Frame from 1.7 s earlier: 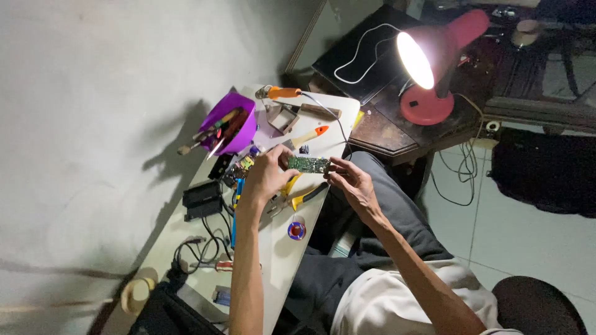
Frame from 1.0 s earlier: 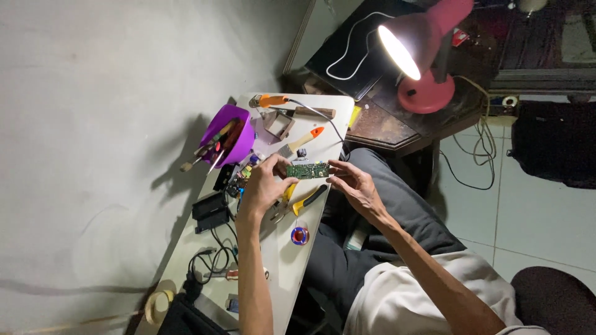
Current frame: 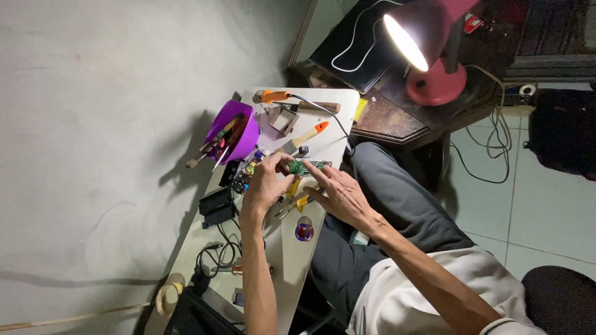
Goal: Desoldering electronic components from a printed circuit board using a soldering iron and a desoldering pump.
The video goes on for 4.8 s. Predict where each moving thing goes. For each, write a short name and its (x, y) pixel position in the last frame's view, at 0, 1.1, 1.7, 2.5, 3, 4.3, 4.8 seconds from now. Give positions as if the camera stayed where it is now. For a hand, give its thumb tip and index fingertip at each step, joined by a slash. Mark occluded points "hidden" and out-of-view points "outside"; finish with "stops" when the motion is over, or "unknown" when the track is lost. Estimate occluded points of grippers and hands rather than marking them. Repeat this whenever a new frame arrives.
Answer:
green circuit board: (309, 167) (301, 169) (298, 169) (296, 170) stops
wooden paintbrush with orange tip: (304, 137) (303, 146) (316, 147) (306, 157) (317, 151) (319, 164) (297, 165)
left hand: (295, 178)/(294, 162) (290, 178)/(285, 161) stops
right hand: (308, 190)/(303, 160) (321, 151)/(321, 140) (318, 141)/(313, 136) (304, 164)/(307, 159) (316, 153)/(316, 152) (318, 160)/(321, 166) (300, 164)/(301, 167)

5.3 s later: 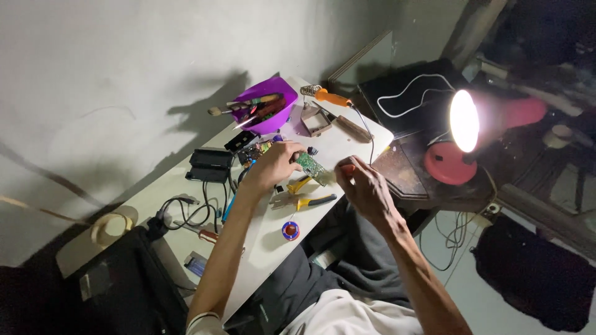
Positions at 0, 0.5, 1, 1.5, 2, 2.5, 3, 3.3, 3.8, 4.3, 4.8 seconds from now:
wooden paintbrush with orange tip: (333, 174) (348, 177) (350, 179) (355, 183) (356, 188) (357, 188) (357, 188) (357, 189) (357, 188) (358, 189) (360, 184)
right hand: (338, 169)/(339, 175) (333, 182)/(334, 175) (333, 182)/(331, 174) (329, 182)/(330, 175) (328, 187)/(332, 178) (331, 182)/(333, 174) (333, 182)/(335, 174) (331, 184)/(333, 177) (334, 184)/(334, 175) (334, 183)/(336, 177) (336, 178)/(338, 172)

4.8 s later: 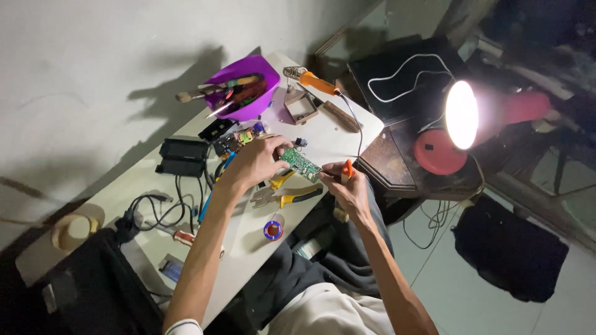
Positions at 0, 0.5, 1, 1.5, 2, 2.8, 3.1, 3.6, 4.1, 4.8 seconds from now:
green circuit board: (301, 165) (304, 159) (313, 155) (323, 153) (324, 158) (316, 160) (315, 161) (311, 160) (308, 163) (309, 165)
wooden paintbrush with orange tip: (346, 182) (349, 180) (347, 195) (359, 193) (362, 193) (354, 188) (354, 187) (346, 188) (340, 189) (362, 163)
left hand: (286, 170)/(289, 148) (285, 166)/(287, 155) (294, 150)/(288, 159) (302, 152)/(302, 156) (300, 167)/(301, 160) (305, 165)/(308, 147) (304, 166)/(307, 147) (306, 165)/(304, 139) (311, 187)/(304, 142) (311, 189)/(304, 144)
right hand: (320, 176)/(323, 169) (324, 170)/(326, 162) (333, 171)/(332, 175) (344, 169)/(344, 166) (345, 169)/(344, 166) (332, 171)/(336, 165) (331, 170)/(334, 165) (322, 176)/(326, 171) (322, 182)/(324, 176) (379, 155)/(371, 154)

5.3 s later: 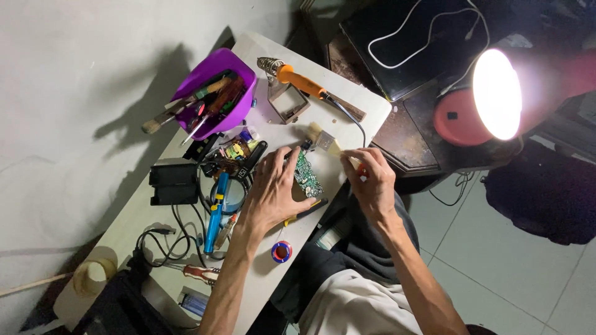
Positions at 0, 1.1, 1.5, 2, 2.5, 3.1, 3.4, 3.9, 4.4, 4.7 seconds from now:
green circuit board: (306, 175) (301, 174) (305, 173) (303, 175) (300, 176) (304, 179) (305, 179) (307, 180) (312, 182) (315, 184)
yellow and black pliers: (291, 220) (291, 220) (291, 220) (290, 217) (291, 215) hidden hidden hidden hidden (309, 200)
left hand: (312, 202)/(298, 149) (304, 197)/(279, 145) (313, 199)/(294, 147) (304, 201)/(299, 146) (297, 201)/(300, 145) (302, 205)/(301, 147) (299, 209)/(308, 150) (298, 209)/(314, 149) (312, 204)/(321, 153) (306, 206)/(312, 153)
right hand: (341, 158)/(344, 153) (345, 178)/(348, 162) (322, 197)/(320, 184) (325, 205)/(322, 195) (321, 194)/(316, 186) (320, 193)/(315, 184) (322, 198)/(318, 188) (323, 198)/(319, 188) (323, 202)/(319, 192) (324, 203)/(322, 193)

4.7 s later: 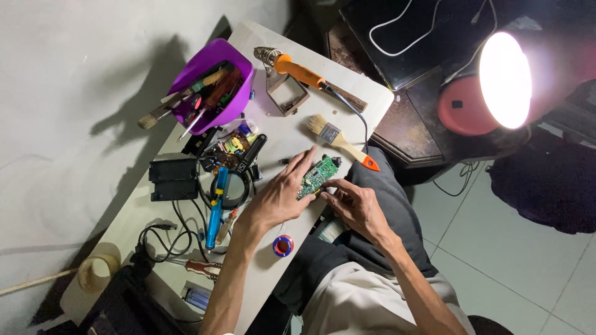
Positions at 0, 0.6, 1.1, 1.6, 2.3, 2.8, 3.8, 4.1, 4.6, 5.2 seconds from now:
small black capacitor: (284, 162) (284, 162) (284, 162) (285, 161) (367, 194) (373, 191) (428, 146) (436, 141) (425, 151) (437, 147)
yellow and black pliers: (311, 194) (290, 208) (285, 205) stops
left hand: (308, 199)/(314, 146) (304, 181)/(303, 178) (257, 177)/(260, 171) (287, 168)/(285, 161) (352, 196)/(364, 200) (363, 189)/(377, 186) (418, 145)/(415, 147) (418, 141)/(422, 141) (414, 150)/(416, 152) (435, 144)/(431, 144)
right hand: (327, 196)/(324, 186) (329, 196)/(325, 185) (343, 193)/(338, 186) (372, 184)/(367, 180) (359, 201)/(353, 192) (359, 196)/(359, 191) (415, 143)/(408, 144) (436, 134)/(420, 137) (420, 150)/(414, 148) (422, 146)/(419, 146)

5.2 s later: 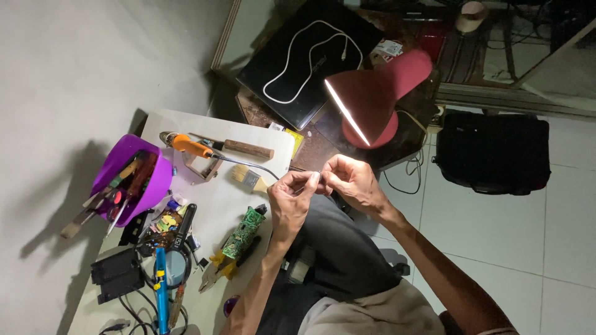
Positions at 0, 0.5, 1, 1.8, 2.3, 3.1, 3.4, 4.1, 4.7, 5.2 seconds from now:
orange soldering iron: (185, 144) (185, 144) (185, 144) (185, 144) (198, 148) (343, 214) (349, 220) (344, 223) stops
small black capacitor: (319, 177) (321, 177) (316, 187) (185, 185) (199, 181) (269, 188) (281, 192) stops
left hand: (321, 174)/(321, 173) (323, 178)/(322, 178) (313, 184)/(312, 183) (182, 188)/(185, 185) (193, 185)/(197, 183) (268, 192)/(272, 190) (280, 196)/(282, 192) stops
right hand: (321, 175)/(321, 175) (320, 176)/(320, 175) (324, 170)/(321, 170) (187, 175)/(209, 130) (190, 163)/(187, 144) (344, 234)/(343, 214) (352, 239)/(352, 221) (345, 242)/(347, 223) stops

